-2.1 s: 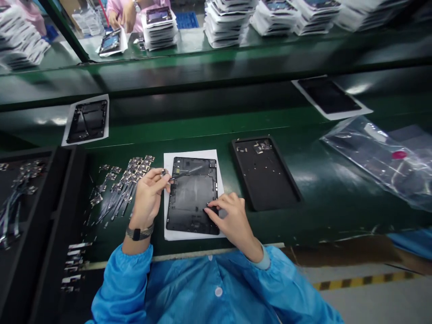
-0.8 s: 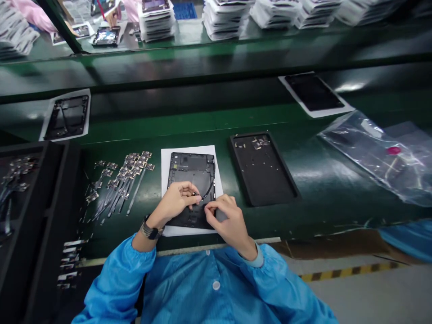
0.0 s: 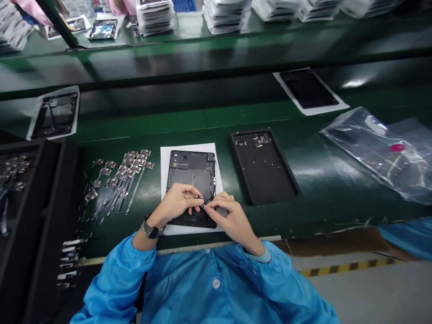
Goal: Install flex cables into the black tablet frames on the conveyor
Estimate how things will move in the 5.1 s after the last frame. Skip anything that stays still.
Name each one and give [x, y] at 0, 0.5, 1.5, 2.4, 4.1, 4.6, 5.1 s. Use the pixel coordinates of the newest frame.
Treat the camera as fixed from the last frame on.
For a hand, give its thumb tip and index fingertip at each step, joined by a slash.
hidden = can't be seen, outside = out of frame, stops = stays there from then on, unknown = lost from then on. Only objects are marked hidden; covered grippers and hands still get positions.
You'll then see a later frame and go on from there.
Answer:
black tablet frame on white sheet: [308, 88] [308, 88] [308, 88] [308, 88] [308, 88] [358, 33] [291, 88]
flex cable with small connector board: [206, 201] [211, 199] [212, 197] [205, 191] hidden hidden hidden
left hand: [208, 203]/[201, 201] [209, 206]/[202, 203] [210, 204]/[201, 203] [201, 203]/[197, 205] [229, 88]/[224, 91] [268, 107]/[269, 109] [221, 120]/[217, 128]
right hand: [205, 205]/[205, 214] [205, 207]/[205, 214] [205, 205]/[205, 214] [206, 203]/[202, 204] unknown

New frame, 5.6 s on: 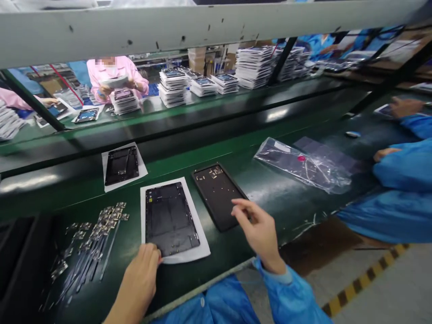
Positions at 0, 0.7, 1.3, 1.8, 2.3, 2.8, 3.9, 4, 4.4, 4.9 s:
black tablet frame on white sheet: [170, 219] [170, 229] stops
flex cable with small connector board: hidden hidden [117, 219] [125, 220] [145, 229] [159, 237] [160, 224] [161, 223] [148, 218] [153, 222]
left hand: [155, 257]/[162, 262] [108, 254]/[109, 256] [123, 217]/[120, 219] [124, 218]/[122, 216] [146, 223]/[152, 226] [163, 225]/[164, 232] [160, 216]/[163, 221] [160, 216]/[163, 221] [149, 214]/[147, 209] [153, 218]/[152, 215]
right hand: [233, 209]/[229, 203] [209, 187]/[213, 190] [226, 188]/[226, 189] [221, 189]/[221, 191] [215, 194]/[217, 199] [162, 217]/[165, 220] [155, 214]/[158, 214] [158, 209]/[160, 209] [162, 212]/[161, 214] [158, 226]/[159, 229]

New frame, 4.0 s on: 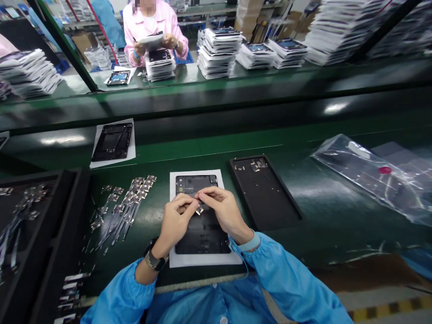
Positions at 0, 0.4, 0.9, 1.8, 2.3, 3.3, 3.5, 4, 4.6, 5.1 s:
flex cable with small connector board: [199, 209] [184, 200] [187, 204] [190, 210] [190, 210] [187, 210] [165, 205] [172, 201] [183, 195] [187, 200]
left hand: [199, 201]/[201, 206] [186, 196]/[182, 190] [189, 200]/[186, 196] [192, 207]/[190, 203] [192, 207]/[189, 203] [191, 205]/[185, 202] [169, 195]/[165, 192] [167, 193]/[163, 188] [178, 200]/[173, 194] [188, 205]/[180, 200]
right hand: [199, 194]/[199, 193] [200, 197]/[198, 198] [193, 210]/[192, 212] [193, 212]/[194, 216] [193, 213]/[194, 214] [202, 206]/[200, 205] [224, 215]/[227, 221] [214, 235]/[219, 241] [215, 229]/[213, 233] [211, 228]/[209, 233]

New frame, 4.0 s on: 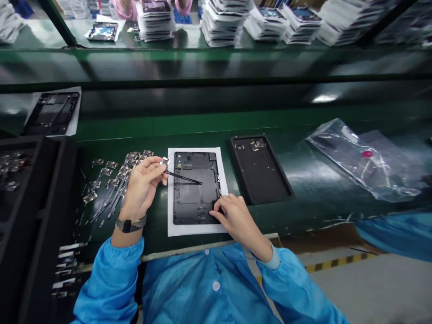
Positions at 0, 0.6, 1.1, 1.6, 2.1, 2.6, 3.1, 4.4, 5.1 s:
black tablet frame on white sheet: [196, 187] [196, 187] [196, 187] [196, 187] [196, 187] [196, 187] [196, 187] [196, 188] [180, 108]
flex cable with small connector board: [173, 174] [185, 167] [189, 171] [207, 189] [209, 199] [208, 201] [208, 202] [170, 114] [170, 114]
left hand: [168, 165]/[163, 161] [180, 172]/[173, 167] [190, 177]/[181, 174] [206, 195]/[201, 190] [212, 203]/[208, 200] [212, 205]/[208, 202] [213, 204]/[208, 201] [189, 154]/[190, 150] [180, 80]/[179, 78]
right hand: [211, 208]/[216, 213] [212, 203]/[211, 206] [209, 202]/[207, 206] [212, 202]/[210, 205] [211, 204]/[213, 210] [212, 205]/[214, 211] [213, 204]/[213, 209] [225, 183]/[220, 188] [238, 182]/[233, 182]

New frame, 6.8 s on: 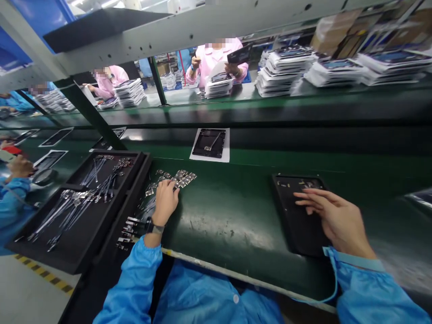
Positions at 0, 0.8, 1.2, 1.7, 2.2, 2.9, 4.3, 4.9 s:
flex cable with small connector board: hidden [180, 181] [231, 189] [238, 200] [237, 200] [234, 196] [233, 203] [207, 190]
left hand: [175, 190]/[177, 186] [183, 181]/[181, 176] [230, 189]/[226, 187] [236, 201]/[237, 203] [235, 200]/[237, 205] [233, 196]/[231, 194] [236, 204]/[234, 202] [206, 187]/[207, 186]
right hand: [305, 193]/[305, 193] [294, 189]/[293, 192] [246, 192]/[245, 195] [239, 199]/[237, 202] [238, 201]/[235, 203] [238, 203]/[236, 205] [237, 207]/[236, 209] [278, 192]/[274, 191]

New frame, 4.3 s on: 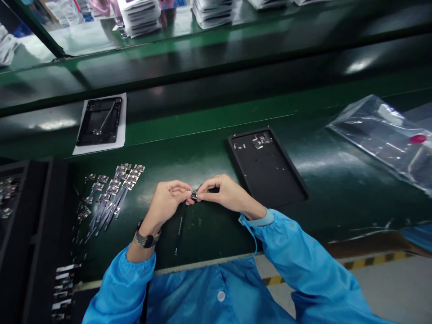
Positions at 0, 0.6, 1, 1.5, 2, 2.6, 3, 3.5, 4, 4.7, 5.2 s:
flex cable with small connector board: [189, 199] [156, 188] [155, 182] stops
flex cable with small connector board: hidden hidden hidden [118, 185] [147, 190] [182, 193] [184, 194] [185, 195] [188, 196] [187, 198] [187, 201]
left hand: [195, 193]/[193, 190] [157, 180]/[159, 178] [116, 181]/[116, 180] [124, 185]/[121, 184] [147, 189]/[144, 180] [186, 189]/[183, 184] [188, 192]/[184, 187] [188, 193]/[184, 189] [190, 196]/[187, 191] [191, 198]/[186, 193] [192, 200]/[185, 195]
right hand: [196, 197]/[196, 198] [234, 165]/[230, 163] [269, 165]/[271, 169] [261, 161]/[260, 161] [198, 182]/[199, 184] [194, 191]/[195, 196] [193, 194]/[193, 198] [193, 196]/[195, 199] [194, 198]/[196, 202] [194, 198]/[195, 202] [194, 203]/[194, 204]

